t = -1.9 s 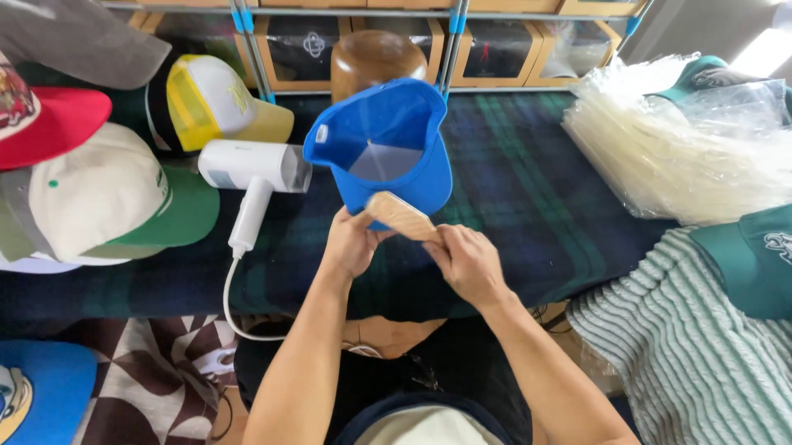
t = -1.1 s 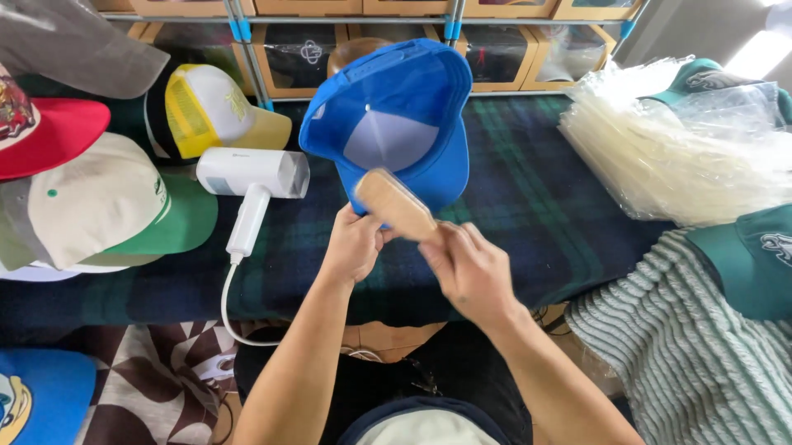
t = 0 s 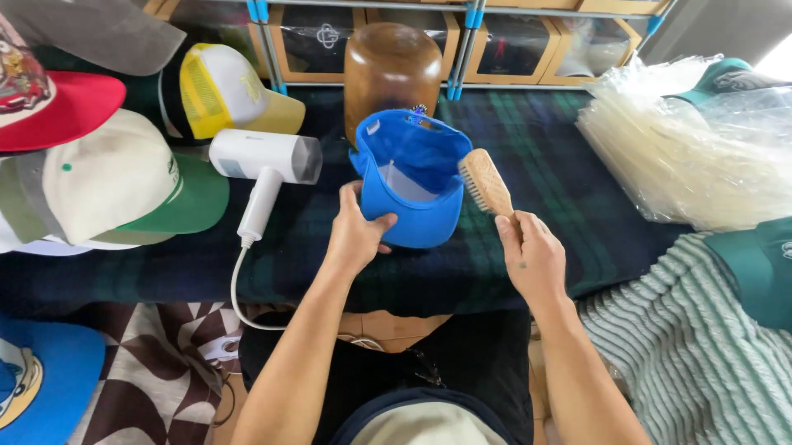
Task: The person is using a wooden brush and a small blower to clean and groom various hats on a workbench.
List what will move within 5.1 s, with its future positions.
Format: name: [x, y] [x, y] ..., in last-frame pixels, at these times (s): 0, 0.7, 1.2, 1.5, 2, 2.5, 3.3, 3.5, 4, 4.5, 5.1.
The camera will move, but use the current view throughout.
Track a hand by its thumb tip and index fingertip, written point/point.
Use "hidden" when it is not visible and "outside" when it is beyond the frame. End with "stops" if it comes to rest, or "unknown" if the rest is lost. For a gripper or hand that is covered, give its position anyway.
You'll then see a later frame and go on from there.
blue Sonic cap: [411, 176] [408, 168] [415, 172] [414, 174] [419, 174] [416, 173] [416, 174] [421, 174] [421, 175] [446, 168] [428, 183]
wooden brush: [490, 189] [448, 202] [435, 213] [435, 200] [438, 236] [408, 221] [410, 234] [351, 175] [304, 166] [424, 202] [471, 180]
left hand: [392, 214]/[365, 184] [382, 220]/[372, 231] [378, 221]/[369, 231] [373, 213]/[353, 203] [431, 256]/[416, 225] [399, 236]/[396, 219] [404, 247]/[397, 226] [351, 192]/[335, 167] [308, 182]/[284, 169] [435, 230]/[423, 239] [398, 213]/[385, 200]
right hand: [499, 223]/[509, 220] [463, 229]/[477, 236] [454, 238]/[465, 238] [446, 246]/[462, 229] [466, 197]/[485, 185] [449, 202]/[456, 182] [455, 201]/[463, 182] [458, 202]/[465, 180] [458, 203]/[467, 182] [413, 269]/[437, 220] [479, 218]/[489, 197]

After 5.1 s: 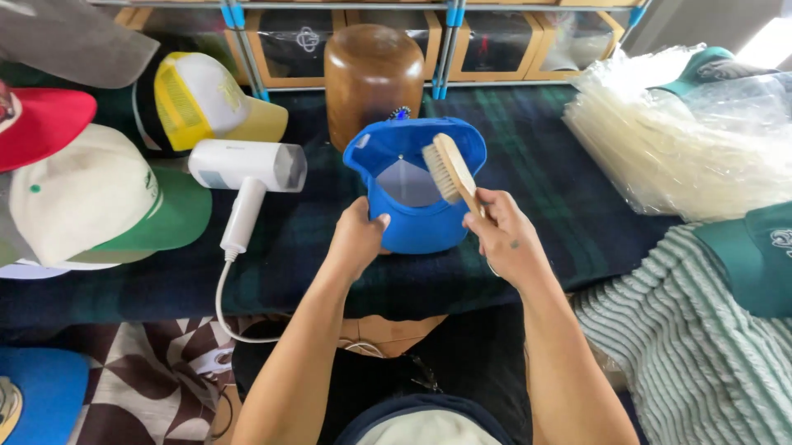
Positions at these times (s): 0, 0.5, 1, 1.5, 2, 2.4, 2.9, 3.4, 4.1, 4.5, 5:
blue Sonic cap: [415, 182] [417, 182] [413, 185] [423, 186] [409, 183] [401, 182] [412, 180] [404, 188] [408, 192] [399, 194] [391, 167]
wooden brush: [457, 177] [416, 205] [428, 199] [439, 181] [408, 165] [408, 196] [417, 187] [409, 211] [399, 215] [401, 223] [430, 213]
left hand: [385, 213]/[371, 201] [389, 229]/[377, 225] [382, 230]/[368, 220] [394, 222]/[379, 208] [357, 187]/[357, 163] [372, 211]/[339, 196] [370, 191]/[359, 153] [355, 179]/[358, 134] [373, 163]/[397, 117] [369, 170]/[393, 125] [333, 130]/[319, 86]
right hand: [467, 215]/[476, 194] [437, 219]/[436, 212] [444, 200]/[451, 209] [460, 193]/[470, 202] [429, 188]/[430, 172] [434, 219]/[427, 211] [427, 202]/[423, 191] [436, 238]/[423, 221] [423, 245]/[409, 224] [424, 247]/[412, 228] [451, 242]/[448, 222]

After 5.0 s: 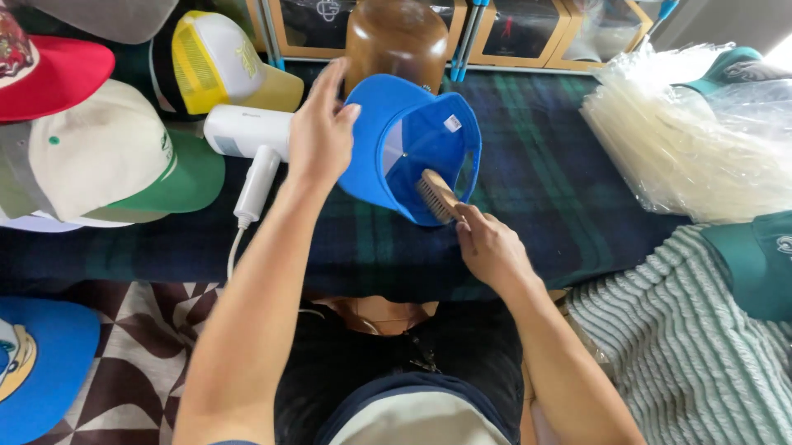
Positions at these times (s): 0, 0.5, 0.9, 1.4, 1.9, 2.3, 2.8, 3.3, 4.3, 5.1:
blue Sonic cap: [408, 148] [409, 149] [414, 146] [421, 131] [427, 152] [438, 144] [436, 158] [427, 163] [404, 127] [399, 190]
wooden brush: [442, 198] [403, 192] [412, 212] [458, 181] [446, 166] [425, 192] [417, 226] [438, 174] [526, 134] [470, 96]
left hand: [353, 106]/[343, 59] [373, 167]/[374, 156] [370, 142]/[378, 144] [389, 88]/[378, 123] [400, 125]/[393, 151] [438, 84]/[423, 109] [445, 116]/[439, 113] [427, 119]/[421, 114] [356, 148]/[321, 150] [370, 226]/[368, 212]
right hand: [461, 227]/[459, 208] [422, 214]/[417, 201] [440, 234]/[433, 221] [481, 219]/[475, 196] [461, 201]/[458, 178] [462, 227]/[449, 201] [446, 243]/[437, 228] [457, 207]/[455, 197] [475, 183]/[508, 188] [481, 148]/[501, 143]

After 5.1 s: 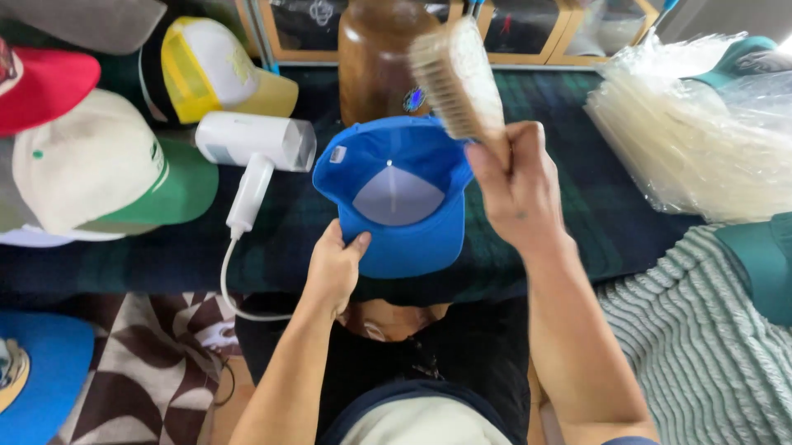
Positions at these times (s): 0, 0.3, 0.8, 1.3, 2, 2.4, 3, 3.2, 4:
blue Sonic cap: [396, 195] [404, 191] [405, 199] [427, 189] [431, 178] [401, 112] [429, 169] [413, 172] [408, 182]
wooden brush: [465, 96] [385, 226] [406, 220] [467, 165] [410, 170] [479, 160] [536, 154] [511, 147] [533, 174]
left hand: [366, 233]/[365, 218] [364, 245]/[369, 238] [372, 239]/[368, 245] [380, 214]/[375, 216] [374, 173]/[373, 168] [396, 175]/[400, 161] [383, 188]/[349, 184] [382, 200]/[353, 180] [355, 183]/[357, 180]
right hand: [478, 151]/[500, 146] [439, 211]/[421, 202] [433, 229]/[424, 222] [496, 191]/[485, 177] [445, 202]/[444, 173] [469, 192]/[456, 217] [476, 178]/[494, 185] [459, 180]/[481, 185] [521, 188]/[550, 181]

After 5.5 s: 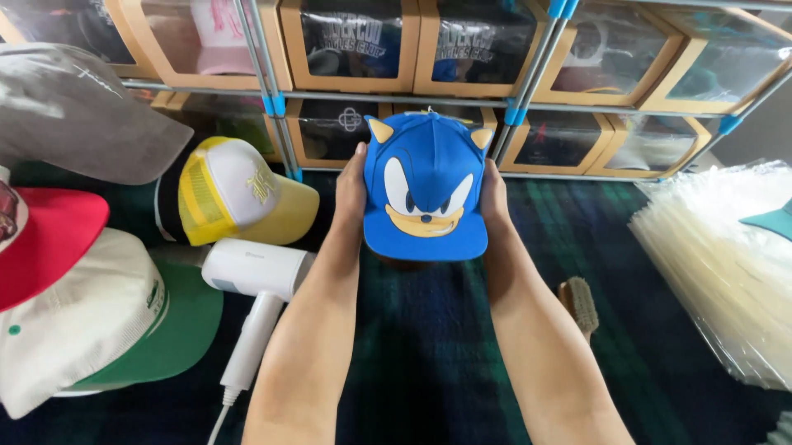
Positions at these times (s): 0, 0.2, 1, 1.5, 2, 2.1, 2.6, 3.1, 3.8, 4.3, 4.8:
blue Sonic cap: [426, 185] [427, 198] [434, 305] [432, 340] [432, 352] [433, 359] [427, 353] [434, 349] [436, 365] [435, 361] [437, 356]
wooden hat block: [408, 263] [406, 298] [396, 426] [371, 398] [348, 373] [348, 373] hidden hidden hidden hidden hidden
left hand: [365, 141]/[378, 144] [361, 155]/[367, 151] [340, 261]/[360, 248] [369, 365]/[349, 320] [349, 246]/[378, 224] [356, 256]/[382, 231] [340, 284]/[357, 251] [336, 317]/[329, 292] [369, 384]/[354, 340] [368, 380]/[355, 338] [391, 397]/[367, 369]
right hand: [476, 158]/[464, 164] [491, 160]/[475, 171] [512, 256]/[493, 248] [495, 360]/[506, 331] [521, 253]/[493, 230] [506, 266]/[491, 242] [472, 304]/[462, 268] [530, 301]/[528, 289] [492, 367]/[508, 321] [494, 363]/[509, 318] [566, 343]/[611, 330]

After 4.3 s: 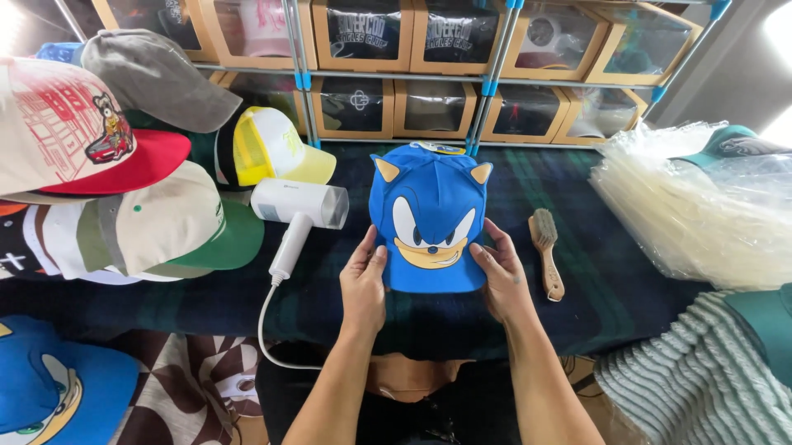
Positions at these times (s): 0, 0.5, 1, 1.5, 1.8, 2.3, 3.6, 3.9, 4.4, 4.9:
wooden brush: [546, 251] [544, 236] [492, 180] [509, 138] [509, 127] [468, 134] [491, 228] [499, 219] [497, 169] [507, 210]
left hand: [384, 247]/[373, 222] [401, 245]/[384, 221] [433, 233]/[411, 186] [439, 146]/[425, 149] [458, 146]/[438, 139] [395, 175]/[409, 170] [421, 183]/[413, 163] stops
right hand: [474, 245]/[485, 219] [537, 261]/[573, 254] [516, 219]/[509, 196] [524, 153]/[522, 145] [529, 157]/[529, 143] [502, 165]/[495, 150] [500, 238]/[496, 227] [513, 244]/[507, 227] [521, 197]/[517, 177] [512, 242]/[513, 225]

